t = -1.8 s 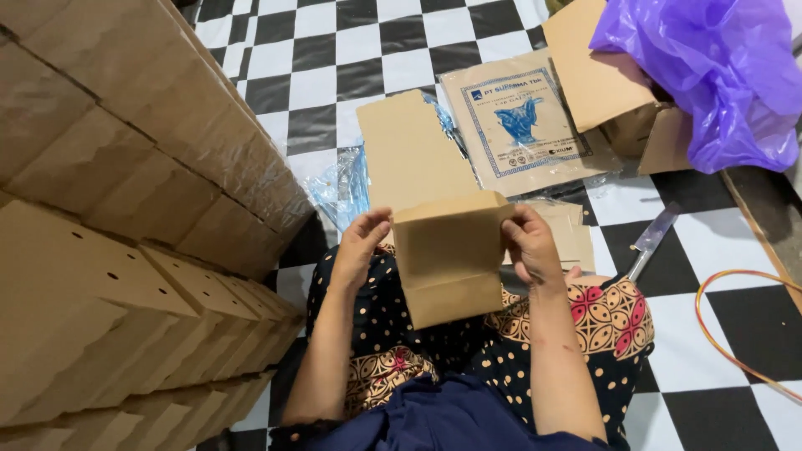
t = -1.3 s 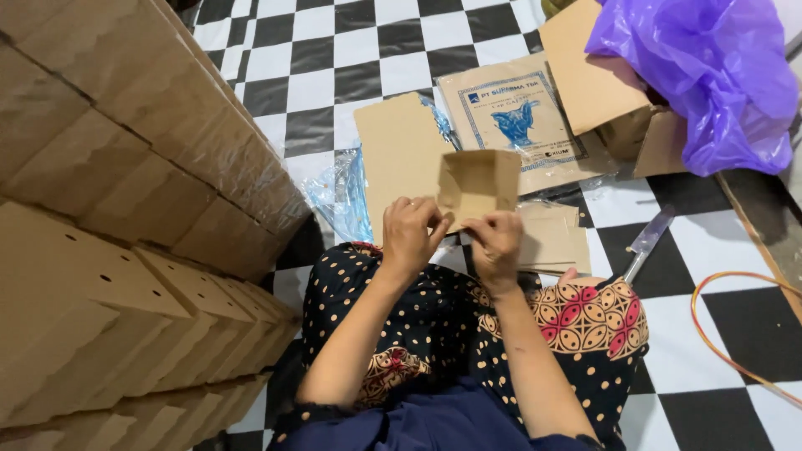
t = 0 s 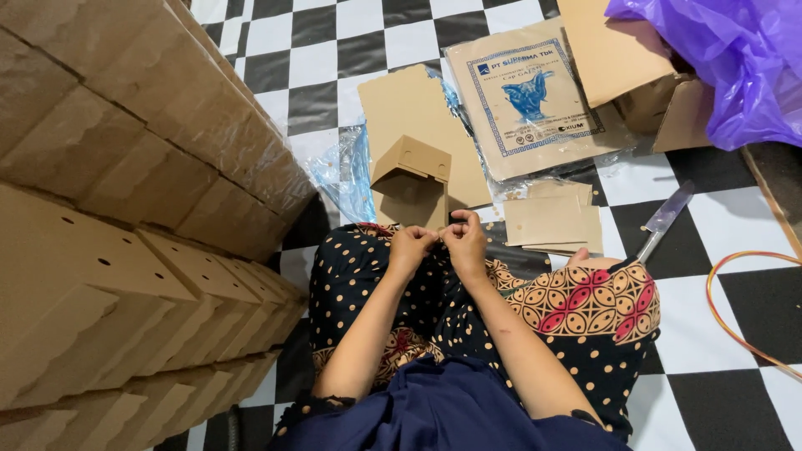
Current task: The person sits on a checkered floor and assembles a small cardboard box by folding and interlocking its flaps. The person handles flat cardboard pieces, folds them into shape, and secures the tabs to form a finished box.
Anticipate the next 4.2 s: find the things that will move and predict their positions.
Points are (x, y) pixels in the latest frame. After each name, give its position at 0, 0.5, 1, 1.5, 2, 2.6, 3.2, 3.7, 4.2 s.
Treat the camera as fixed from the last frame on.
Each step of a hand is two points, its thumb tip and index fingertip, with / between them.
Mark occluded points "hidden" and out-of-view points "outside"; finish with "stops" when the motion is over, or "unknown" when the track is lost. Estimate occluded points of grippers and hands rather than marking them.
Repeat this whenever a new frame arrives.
small brown cardboard box with scalloped lid: (412, 188) (414, 186) (405, 192) (411, 193) (414, 181) (442, 168) (452, 204) (491, 231) (408, 167)
left hand: (437, 235)/(434, 235) (442, 237)/(440, 225) (456, 232)/(453, 223) (461, 232)/(455, 226) (457, 228)/(451, 212) (440, 208)/(432, 177) (397, 194)/(402, 171) (455, 240)/(467, 221) (416, 201)/(404, 200)
right hand: (448, 230)/(454, 216) (447, 234)/(448, 224) (445, 238)/(449, 219) (462, 236)/(460, 215) (467, 241)/(465, 199) (443, 211)/(436, 182) (507, 179)/(497, 176) (542, 168)/(524, 165) (517, 169)/(521, 161)

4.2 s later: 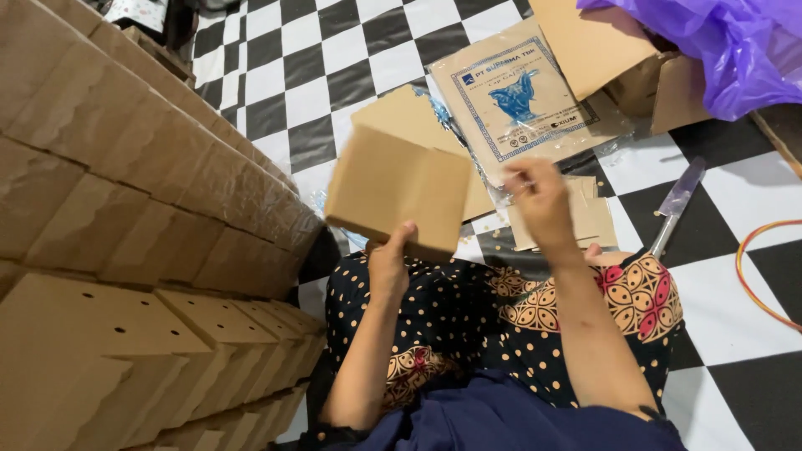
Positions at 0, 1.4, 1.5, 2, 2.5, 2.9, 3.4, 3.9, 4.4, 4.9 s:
small brown cardboard box with scalloped lid: (400, 190) (401, 221) (400, 221) (397, 221) (399, 225) (402, 220) (418, 204) (476, 201) (469, 220) (450, 199)
left hand: (412, 222)/(402, 222) (445, 270)/(445, 256) (445, 270)/(444, 253) (441, 266)/(442, 257) (431, 276)/(432, 263) (439, 255)/(449, 255) (448, 249)/(451, 245) (426, 205)/(425, 198) (438, 213)/(427, 201) (409, 206)/(413, 202)
right hand: (501, 179)/(504, 170) (452, 220)/(455, 190) (450, 223)/(451, 189) (447, 228)/(448, 199) (456, 214)/(456, 211) (494, 185)/(485, 193) (428, 259)/(448, 187) (488, 211)/(502, 198) (473, 218)/(492, 195) (483, 200)/(481, 175)

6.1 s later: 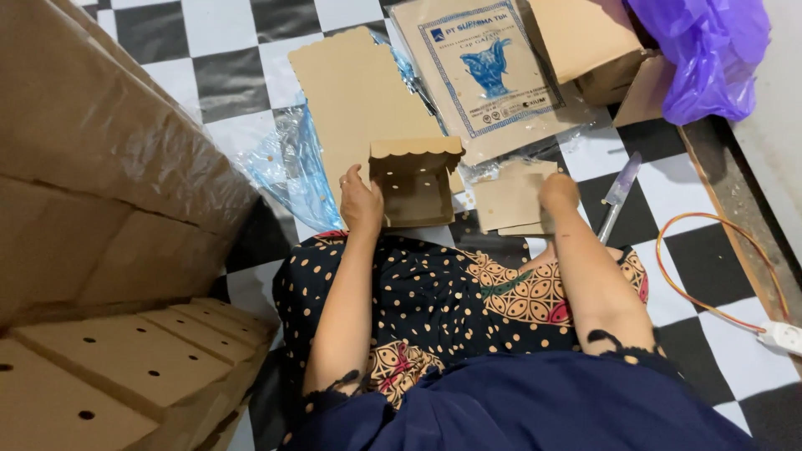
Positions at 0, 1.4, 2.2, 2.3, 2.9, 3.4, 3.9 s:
small brown cardboard box with scalloped lid: (415, 183) (423, 181) (421, 185) (424, 188) (422, 184) (423, 183) (431, 214)
thin brown paper liner sheet: (514, 202) (424, 199) (422, 223) (425, 227) (416, 204) (414, 206) hidden
left hand: (372, 183)/(359, 168) (396, 197)/(379, 191) (386, 194)/(385, 189) (388, 201)/(386, 197) (386, 210)/(379, 189) (386, 185)/(360, 153) (392, 202)/(402, 185)
right hand: (550, 190)/(551, 191) (458, 190)/(475, 188) (432, 197)/(433, 202) (432, 200)/(433, 204) (394, 225)/(384, 193) (440, 201)/(445, 197) (462, 195)/(461, 176)

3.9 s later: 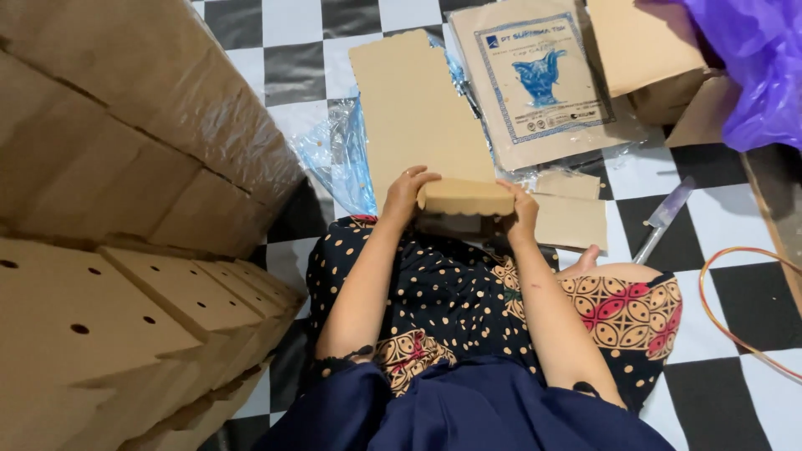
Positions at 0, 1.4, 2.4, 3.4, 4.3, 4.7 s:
small brown cardboard box with scalloped lid: (464, 209) (452, 181) (471, 135) (473, 126) (503, 98) (506, 114)
left hand: (427, 193)/(439, 178) (442, 181)/(409, 163) (430, 171)/(412, 131) (435, 98)/(415, 110) (447, 127)/(459, 114) (476, 140)/(450, 87)
right hand: (497, 194)/(498, 176) (489, 178)/(492, 167) (513, 187)/(552, 138) (496, 179)/(490, 141) (512, 168)/(512, 138) (519, 180)/(560, 118)

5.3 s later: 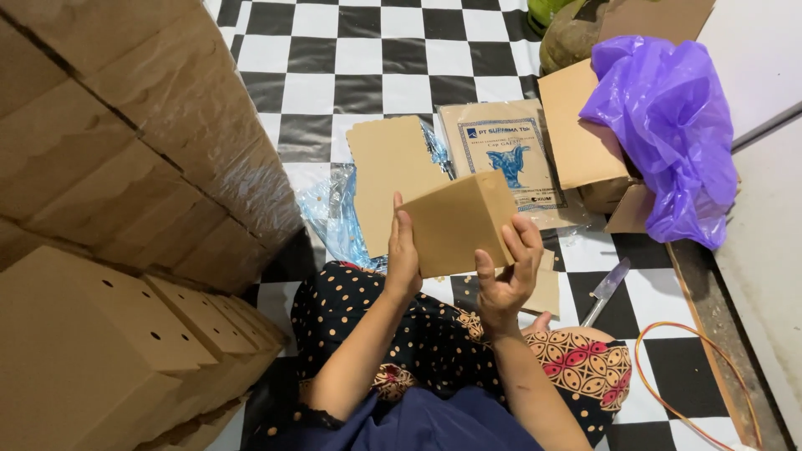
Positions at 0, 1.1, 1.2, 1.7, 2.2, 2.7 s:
small brown cardboard box with scalloped lid: (460, 225) (494, 221) (486, 224) (443, 251) (121, 303) (54, 325)
left hand: (399, 211)/(397, 194) (447, 240)/(440, 201) (445, 241)/(440, 203) (388, 240)/(394, 205) (460, 306)/(466, 290) (438, 318)/(448, 308)
right hand: (474, 251)/(504, 229) (544, 232)/(564, 207) (538, 237)/(553, 213) (492, 279)/(483, 231) (239, 328)/(227, 308) (196, 318)/(203, 319)

